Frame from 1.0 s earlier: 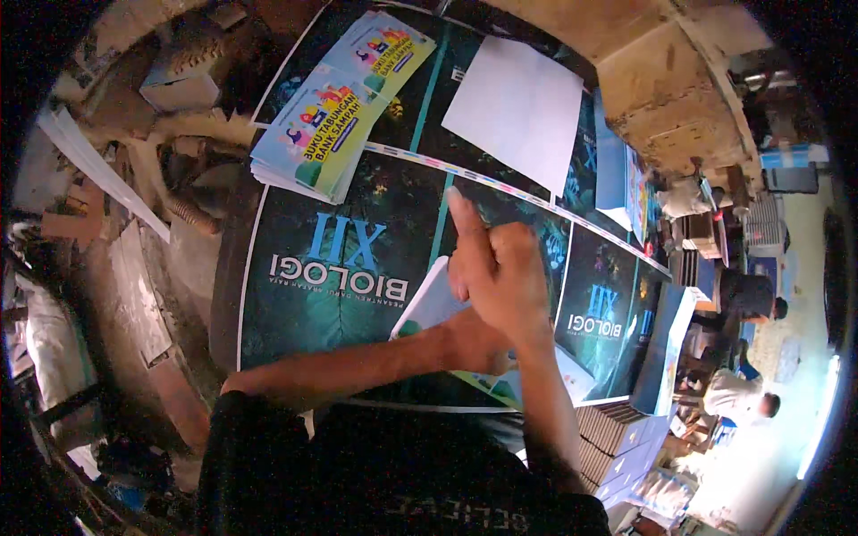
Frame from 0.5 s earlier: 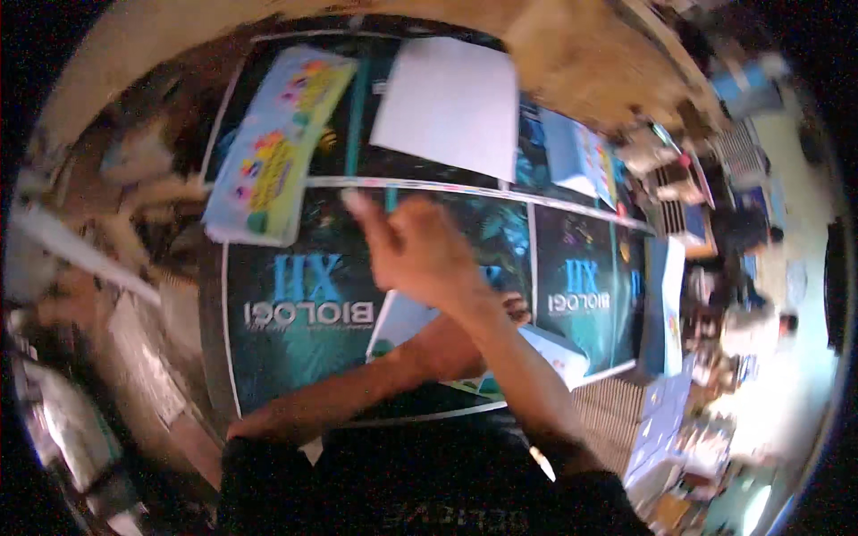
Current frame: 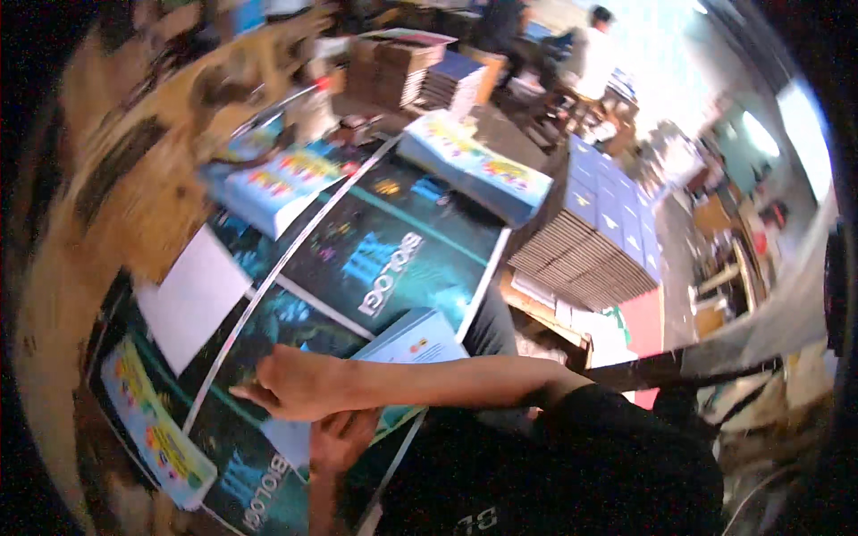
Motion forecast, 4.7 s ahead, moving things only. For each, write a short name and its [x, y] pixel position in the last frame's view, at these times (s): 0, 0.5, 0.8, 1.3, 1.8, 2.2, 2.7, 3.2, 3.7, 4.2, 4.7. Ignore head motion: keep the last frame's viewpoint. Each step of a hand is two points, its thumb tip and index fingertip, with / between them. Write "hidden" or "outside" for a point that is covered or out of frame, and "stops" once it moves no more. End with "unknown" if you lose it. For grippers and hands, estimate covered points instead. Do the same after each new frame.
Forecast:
left hand: [369, 415]/[369, 398] [360, 390]/[322, 374] [358, 388]/[327, 374] [366, 385]/[335, 373] [367, 384]/[335, 373] [368, 384]/[335, 371] [370, 382]/[336, 371] [376, 388]/[331, 374] [380, 385]/[330, 367] [381, 384]/[335, 371] [384, 398]/[326, 369]
right hand: [235, 399]/[280, 393] [279, 212]/[295, 204] [297, 151]/[308, 124] [277, 34]/[278, 3] [298, 19]/outside [294, 18]/outside [298, 5]/outside [293, 57]/[293, 34] [285, 20]/outside outside [414, 376]/[355, 334]

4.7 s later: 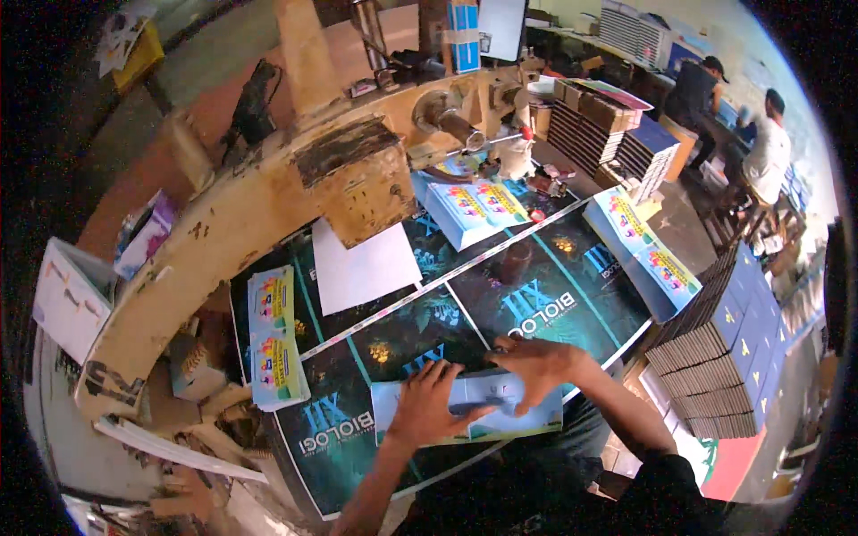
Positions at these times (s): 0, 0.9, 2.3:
stack of light blue printed booklet covers: [469, 407] [464, 414] [445, 380]
left hand: [484, 411]/[453, 367] [461, 448]/[442, 372] [283, 365]/[256, 353]
right hand: [517, 408]/[490, 353] [503, 431]/[485, 373] [504, 398]/[489, 355]

